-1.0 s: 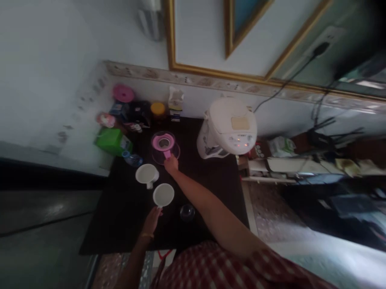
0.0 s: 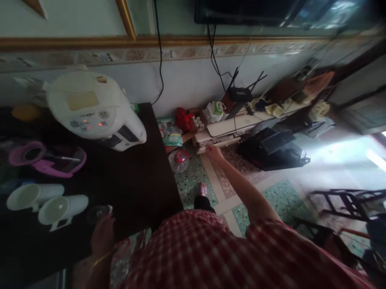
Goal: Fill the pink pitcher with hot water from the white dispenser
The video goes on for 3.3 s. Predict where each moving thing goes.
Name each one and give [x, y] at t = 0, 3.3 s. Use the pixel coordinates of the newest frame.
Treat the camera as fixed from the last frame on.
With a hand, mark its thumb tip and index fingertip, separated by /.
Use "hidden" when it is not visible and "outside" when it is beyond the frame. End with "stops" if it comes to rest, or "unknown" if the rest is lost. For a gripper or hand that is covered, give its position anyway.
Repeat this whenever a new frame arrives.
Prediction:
right hand: [207, 149]/[205, 150] [175, 162]/[178, 160]

